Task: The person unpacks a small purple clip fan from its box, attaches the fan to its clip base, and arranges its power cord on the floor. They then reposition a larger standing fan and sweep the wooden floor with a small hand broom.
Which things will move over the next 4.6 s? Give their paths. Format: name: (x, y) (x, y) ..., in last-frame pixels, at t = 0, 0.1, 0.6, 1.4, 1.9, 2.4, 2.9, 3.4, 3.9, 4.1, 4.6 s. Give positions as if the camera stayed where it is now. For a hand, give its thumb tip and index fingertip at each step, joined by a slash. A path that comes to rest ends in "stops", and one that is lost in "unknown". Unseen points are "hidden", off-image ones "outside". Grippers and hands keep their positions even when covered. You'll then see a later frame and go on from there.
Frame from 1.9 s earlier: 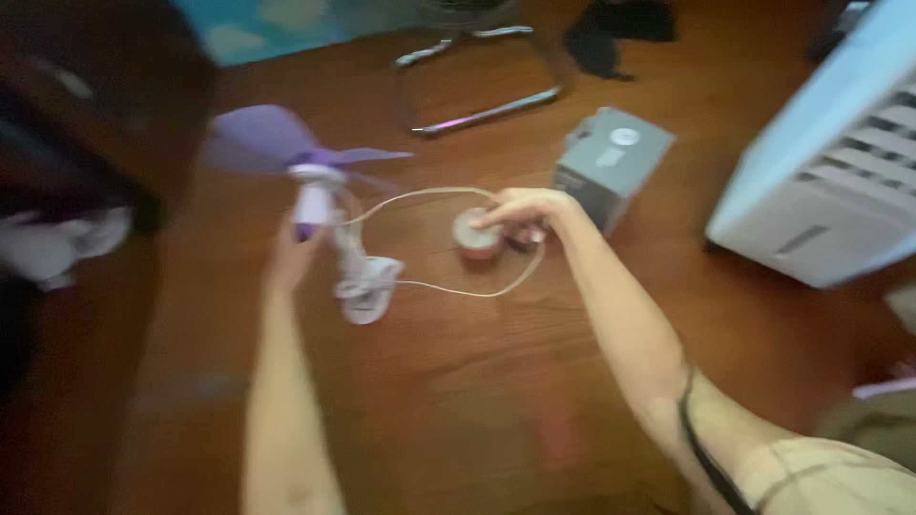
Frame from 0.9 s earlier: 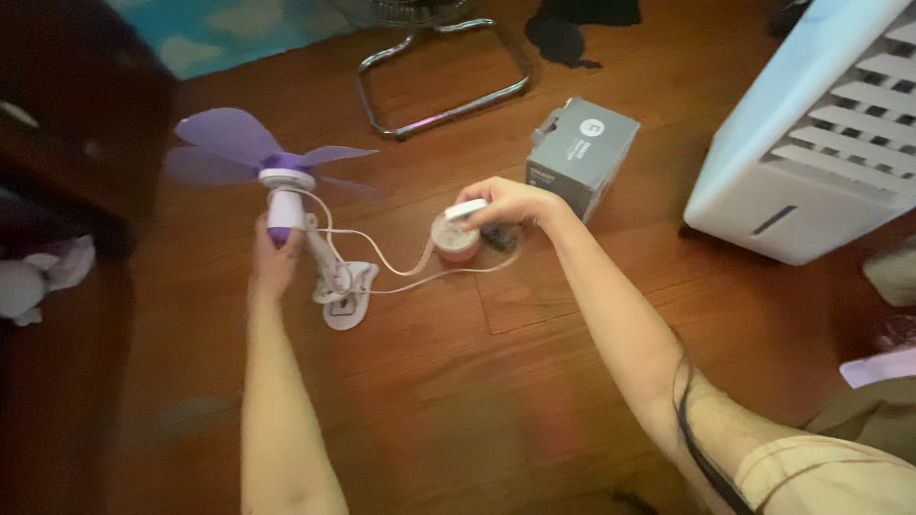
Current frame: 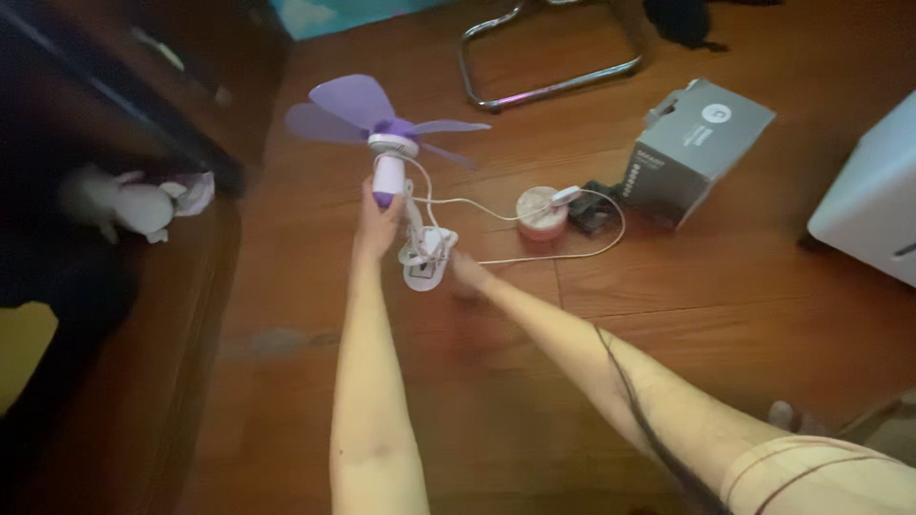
small purple and white clip fan with cord: (389, 175) (390, 174) (391, 173) (411, 186) (404, 188) (400, 187) (405, 187) (403, 194) stops
left hand: (402, 193)/(380, 170) (402, 195)/(381, 175) (401, 196)/(381, 174) (422, 206)/(402, 185) (421, 213)/(407, 188) (418, 218)/(411, 150) (272, 215)/(271, 203) (397, 246)/(399, 244) (405, 210)/(380, 178) (403, 211)/(387, 184) (420, 219)/(390, 180)
right hand: (435, 256)/(433, 244) (446, 279)/(450, 258) (495, 196)/(487, 206) (425, 170)/(422, 170) (387, 200)/(386, 198) (381, 202)/(379, 199) (392, 214)/(397, 207) (402, 231)/(403, 212) (401, 213)/(395, 201) (410, 200)/(402, 179) (423, 187)/(420, 152)

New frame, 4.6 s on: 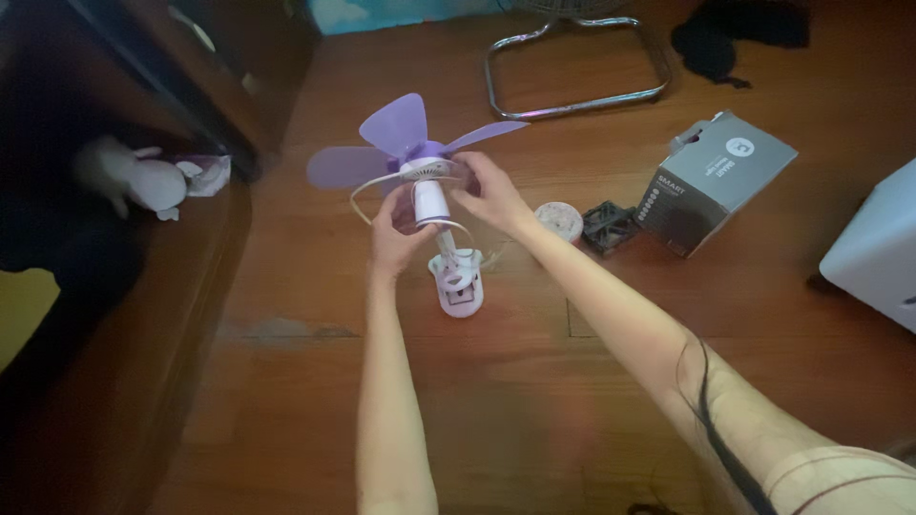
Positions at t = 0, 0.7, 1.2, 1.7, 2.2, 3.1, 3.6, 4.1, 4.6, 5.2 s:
small purple and white clip fan with cord: (429, 199) (434, 197) (435, 201) (454, 198) (469, 189) (508, 162) (510, 161) (512, 160) (519, 166) (519, 166)
left hand: (440, 224)/(414, 183) (437, 230)/(422, 193) (435, 263)/(421, 245) (488, 258)/(482, 246) (498, 248)/(490, 238) (528, 226)/(530, 215) (534, 235)/(525, 206) (515, 259)/(508, 223) (483, 279)/(487, 263) (448, 297)/(451, 276)
right hand: (448, 192)/(448, 158) (435, 223)/(444, 164) (448, 225)/(444, 184) (529, 219)/(506, 187) (542, 230)/(539, 208) (591, 264)/(593, 204) (585, 266)/(598, 211) (558, 276)/(571, 266) (504, 283)/(508, 278) (484, 289)/(486, 284)

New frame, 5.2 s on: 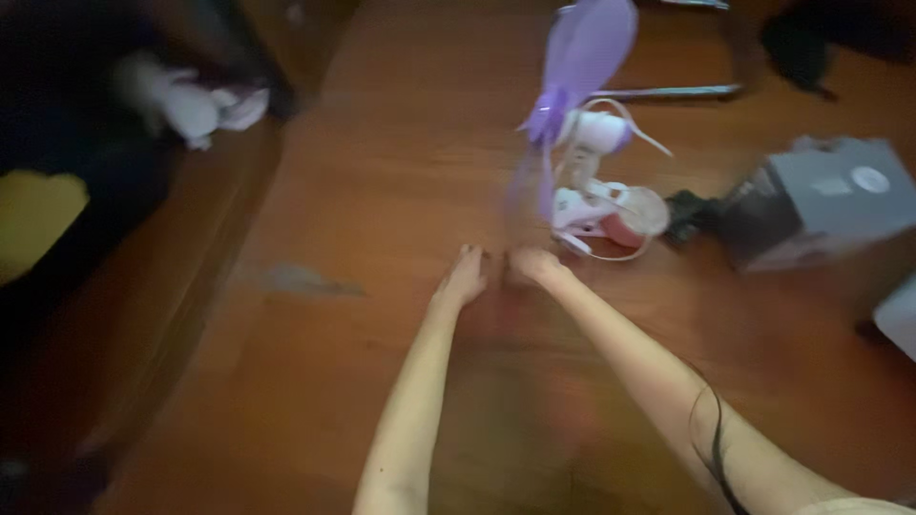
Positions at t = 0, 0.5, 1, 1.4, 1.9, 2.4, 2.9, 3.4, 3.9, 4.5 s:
left hand: (479, 275)/(484, 253) (385, 333)/(370, 312) (350, 286)/(343, 267) (384, 252)/(381, 238) (364, 234)/(369, 215) (71, 237)/(98, 246) outside unknown
right hand: (515, 272)/(517, 267) (397, 302)/(389, 293) (384, 256)/(380, 254) (407, 228)/(405, 229) (412, 181)/(442, 186) (351, 151)/(408, 198) outside unknown

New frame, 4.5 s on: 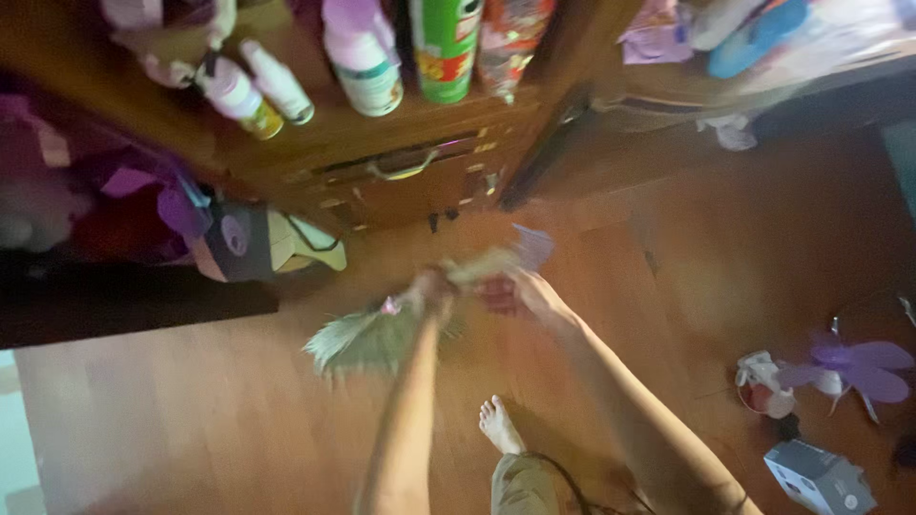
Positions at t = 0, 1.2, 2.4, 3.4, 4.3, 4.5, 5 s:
grass broom with wooden handle: (398, 302) (805, 277) outside (823, 218) (827, 235) (907, 220) (805, 246)
left hand: (457, 268)/(446, 265) outside outside outside outside outside outside
right hand: (503, 263)/(483, 276) outside outside outside outside outside (915, 342)/(913, 346)

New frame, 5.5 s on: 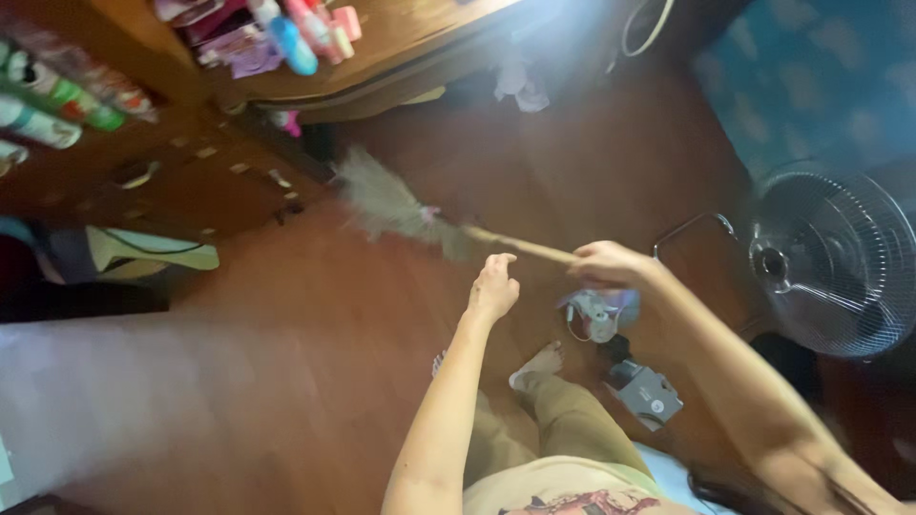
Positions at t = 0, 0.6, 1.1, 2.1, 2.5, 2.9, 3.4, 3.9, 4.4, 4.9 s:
grass broom with wooden handle: (437, 217) (450, 228) (275, 297) (390, 340) (402, 235) (341, 245) (371, 212) (301, 296) (388, 166) (387, 205)
left hand: (509, 282)/(511, 259) (407, 327)/(407, 305) (382, 333)/(380, 312) (473, 338)/(465, 315) (426, 332)/(422, 307) (326, 323)/(325, 302) (338, 319)/(339, 298) (377, 315)/(371, 295) (413, 305)/(407, 284) (412, 314)/(401, 295)
right hand: (573, 274)/(573, 276) (472, 307)/(480, 305) (436, 322)/(430, 310) (549, 364)/(544, 364) (513, 318)/(507, 307) (391, 293)/(392, 287) (452, 287)/(456, 280) (445, 312)/(437, 303) (485, 229)/(485, 227) (449, 241)/(451, 237)

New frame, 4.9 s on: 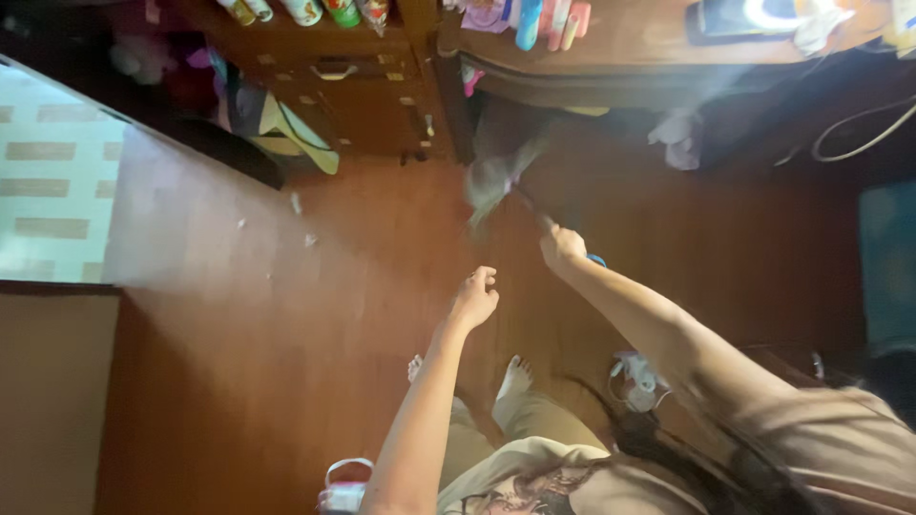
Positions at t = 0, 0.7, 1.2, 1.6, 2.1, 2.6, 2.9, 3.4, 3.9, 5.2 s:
grass broom with wooden handle: (512, 186) (558, 195) (425, 204) (439, 232) (211, 234) (351, 238) (269, 275) (229, 379) (260, 385) outside
left hand: (494, 288)/(491, 268) (504, 290)/(504, 271) (470, 290)/(470, 271) (369, 297)/(370, 278) (277, 311)/(276, 293) (306, 300)/(308, 282) (273, 323)/(274, 308) (279, 409)/(271, 396) (273, 437)/(265, 423) (52, 507)/(51, 492)
right hand: (551, 243)/(553, 240) (571, 275)/(573, 246) (540, 279)/(534, 269) (447, 272)/(447, 269) (297, 271)/(299, 273) (378, 296)/(381, 300) (314, 294)/(310, 301) (364, 351)/(364, 355) (309, 376)/(313, 379) (60, 442)/(63, 436)

